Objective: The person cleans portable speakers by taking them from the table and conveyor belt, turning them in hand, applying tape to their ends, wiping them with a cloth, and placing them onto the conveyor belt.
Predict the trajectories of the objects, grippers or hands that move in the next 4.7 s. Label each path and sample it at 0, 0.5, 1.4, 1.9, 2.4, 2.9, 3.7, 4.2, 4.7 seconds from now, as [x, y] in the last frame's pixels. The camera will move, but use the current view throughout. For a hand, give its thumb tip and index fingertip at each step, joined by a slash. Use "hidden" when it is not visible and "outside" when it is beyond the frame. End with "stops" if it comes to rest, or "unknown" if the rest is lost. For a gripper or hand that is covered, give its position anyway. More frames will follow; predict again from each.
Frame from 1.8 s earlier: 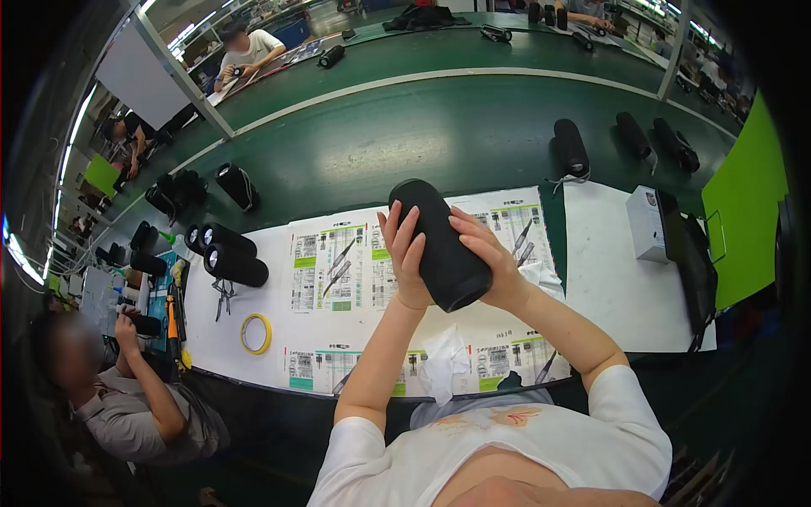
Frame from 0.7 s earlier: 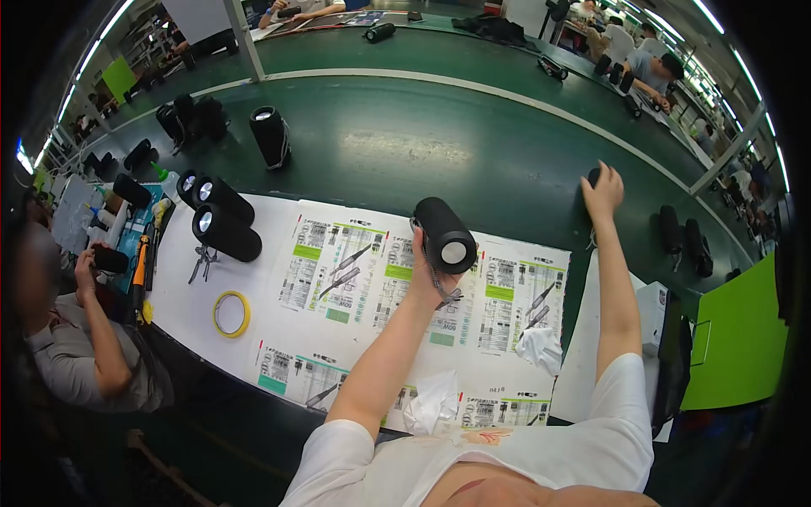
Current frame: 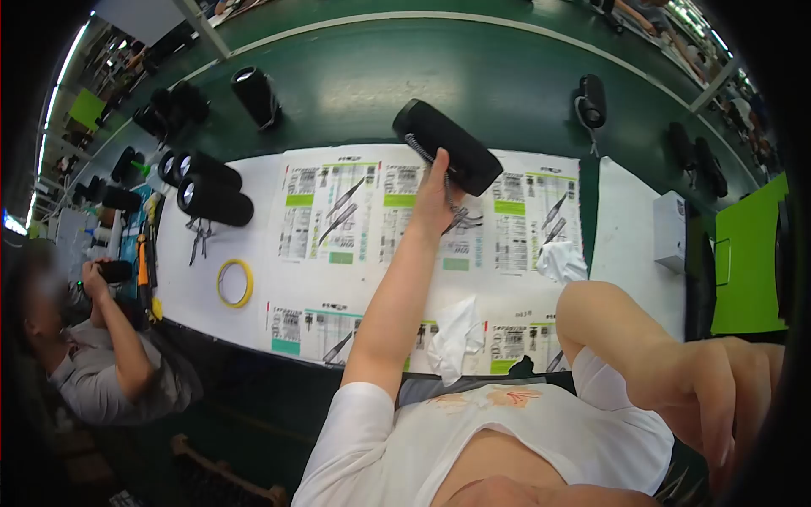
black cylindrical speaker: [447, 147] [427, 157] [443, 162] [532, 102] stops
black cylindrical speaker: [255, 98] [255, 98] [255, 98] [255, 98] [255, 98] [274, 79] [518, 150] [517, 148] [503, 160]
left hand: [435, 152]/[457, 145] [391, 151]/[458, 143] [405, 149]/[452, 140] [451, 149]/[501, 160] [474, 159]/[494, 160] [463, 162]/[475, 156] [465, 161]/[510, 172] [467, 167]/[484, 161] [496, 182]/[465, 145]

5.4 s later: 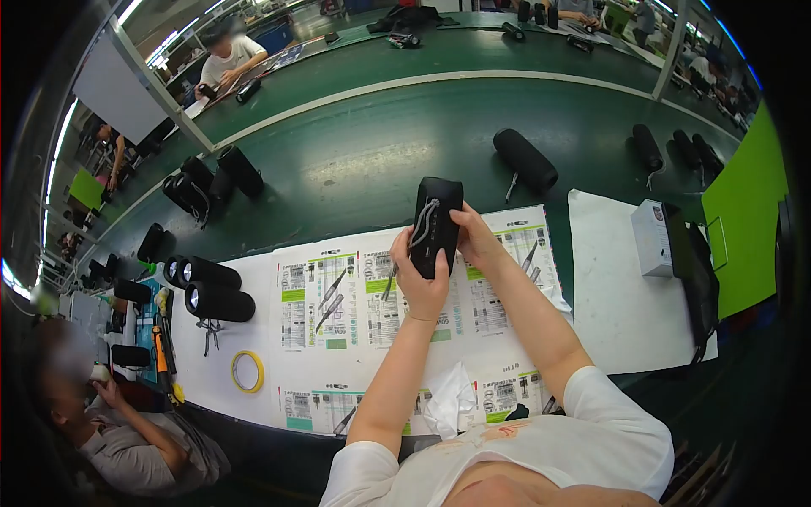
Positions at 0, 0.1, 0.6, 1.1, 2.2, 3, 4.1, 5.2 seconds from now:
black cylindrical speaker: [435, 227] [440, 227] [447, 222] [397, 257] [419, 221] [442, 159] [631, 168] [631, 168]
black cylindrical speaker: [239, 171] [239, 171] [239, 171] [239, 171] [239, 171] [239, 171] [371, 217] [476, 365]
left hand: [440, 252]/[405, 229] [429, 253]/[401, 230] [459, 255]/[408, 221] [438, 249]/[380, 230] [428, 212]/[412, 207] [375, 176]/[343, 167] [409, 228]/[352, 200] [487, 323]/[451, 276]
right hand: [451, 211]/[438, 197] [459, 202]/[439, 199] [473, 190]/[448, 196] [425, 232]/[412, 207] [431, 234]/[431, 220] [449, 164]/[465, 159] [389, 282]/[395, 212] [450, 364]/[467, 296]

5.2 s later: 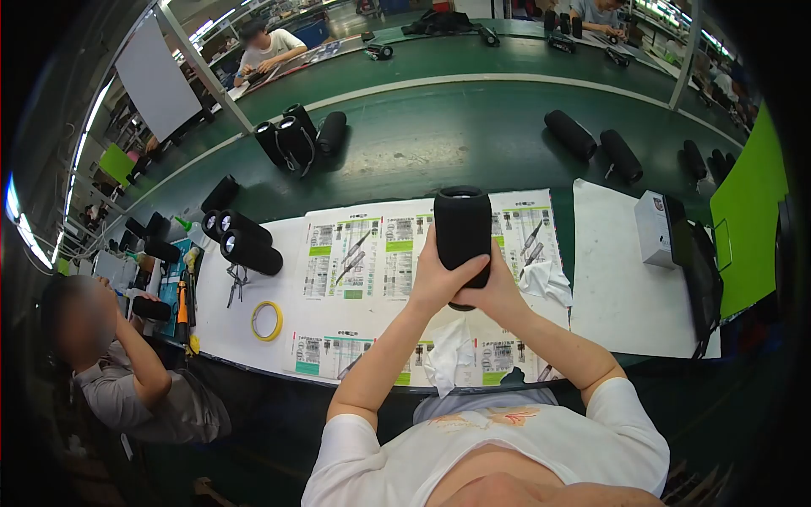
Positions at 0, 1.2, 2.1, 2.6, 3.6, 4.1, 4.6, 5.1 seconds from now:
black cylindrical speaker: [463, 243] [472, 267] [474, 256] [474, 262] [472, 259] [473, 257] [442, 243] [440, 261]
left hand: [485, 259]/[457, 223] [448, 290]/[464, 233] [445, 250]/[448, 237] [465, 286]/[450, 241] [454, 263]/[448, 249] [446, 270]/[445, 250] [470, 267]/[439, 235] [428, 253]/[454, 243]
right hand: [452, 295]/[470, 239] [477, 246]/[464, 247] [476, 224]/[455, 240] [469, 235]/[464, 230] [476, 227]/[463, 224] [477, 227]/[462, 223] [444, 287]/[462, 230] [463, 341]/[447, 329]

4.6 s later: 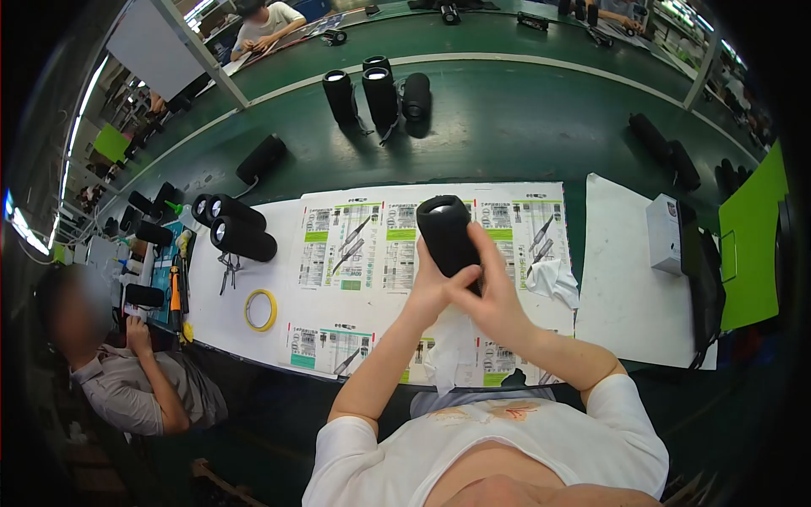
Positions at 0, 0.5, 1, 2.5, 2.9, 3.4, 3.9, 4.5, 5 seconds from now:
black cylindrical speaker: [450, 241] [444, 264] [443, 274] [485, 216] [503, 195] [583, 108] [589, 119] stops
black cylindrical speaker: [380, 98] [380, 98] [380, 98] [380, 98] [380, 98] [380, 98] [461, 64] [344, 234] [315, 249]
black cylindrical speaker: [416, 96] [416, 96] [416, 96] [416, 96] [416, 96] [416, 96] [480, 67] [395, 223] [364, 253]
left hand: [478, 268]/[446, 230] [435, 254]/[462, 240] [449, 288]/[446, 238] [447, 248]/[476, 241] [484, 251]/[489, 250] [443, 162]/[433, 153] [487, 103]/[455, 84] [352, 241]/[338, 242] [403, 113]/[376, 73]
right hand: [450, 290]/[473, 230] [469, 349]/[453, 337] [445, 337]/[477, 251] [496, 190]/[507, 164] [488, 227]/[516, 161] [556, 111]/[565, 99] [490, 91]/[512, 90] [396, 234]/[402, 212] [479, 67]/[503, 37]

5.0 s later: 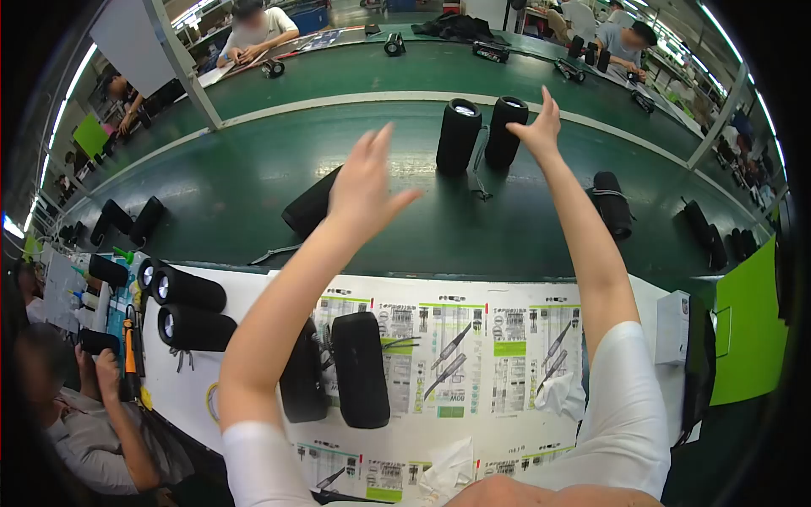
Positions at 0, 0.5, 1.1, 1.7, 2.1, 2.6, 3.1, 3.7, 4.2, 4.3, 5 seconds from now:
black cylindrical speaker: [457, 137] [459, 170] [400, 345] [391, 351] stops
black cylindrical speaker: [506, 132] [531, 158] [525, 424] [674, 450] [601, 387] [524, 454] [556, 445] [548, 467] [532, 448] [541, 456] [534, 453]
black cylindrical speaker: [313, 204] [313, 204] [313, 204] [372, 201] [257, 365] [296, 365] stops
left hand: [416, 190]/[387, 126] [476, 168]/[440, 126] [407, 296]/[377, 282] [366, 223]/[339, 191] [244, 286]/[201, 232] [301, 302]/[285, 290] [527, 455]/[507, 417] [531, 452]/[529, 410] [515, 458]/[512, 393] [517, 455]/[513, 388] [481, 395]/[510, 381]
right hand: [507, 124]/[542, 90] [533, 150]/[554, 125] [516, 405]/[538, 336] [584, 404]/[626, 350] [572, 386]/[586, 345] [508, 454]/[502, 410] [511, 462]/[529, 410] [526, 470]/[546, 452] [514, 475]/[524, 462] [525, 481]/[532, 474] [530, 464]/[551, 439]

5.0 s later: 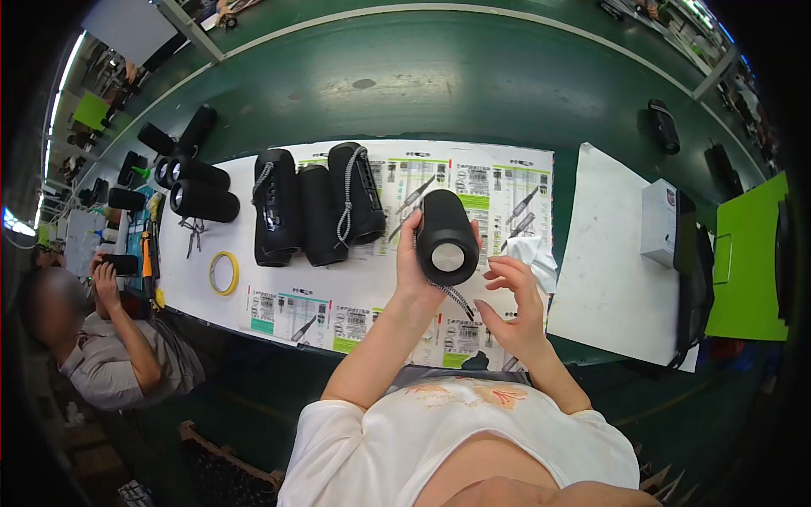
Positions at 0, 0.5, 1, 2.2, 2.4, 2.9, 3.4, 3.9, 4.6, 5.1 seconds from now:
black cylindrical speaker: [356, 193] [356, 193] [356, 193] [355, 190] [360, 181] [408, 216] [410, 212] [458, 323] [423, 222] [417, 221]
black cylindrical speaker: [446, 237] [441, 225] [473, 227] [513, 88] [530, 98] stops
left hand: [419, 211]/[452, 205] [414, 199]/[445, 193] [446, 220]/[440, 192] [365, 210]/[328, 185] [389, 219]/[374, 185] [428, 259]/[402, 206] [400, 220]/[382, 191] [445, 247]/[392, 204] [370, 198]/[419, 197] [427, 222]/[406, 200]
right hand: [480, 303]/[493, 265] [486, 297]/[498, 256] [462, 295]/[485, 228] [532, 93]/[539, 94] [502, 139]/[520, 117] [415, 195]/[428, 172] [443, 213]/[444, 185] [425, 235]/[463, 174] [469, 235]/[462, 222] [433, 306]/[425, 295]

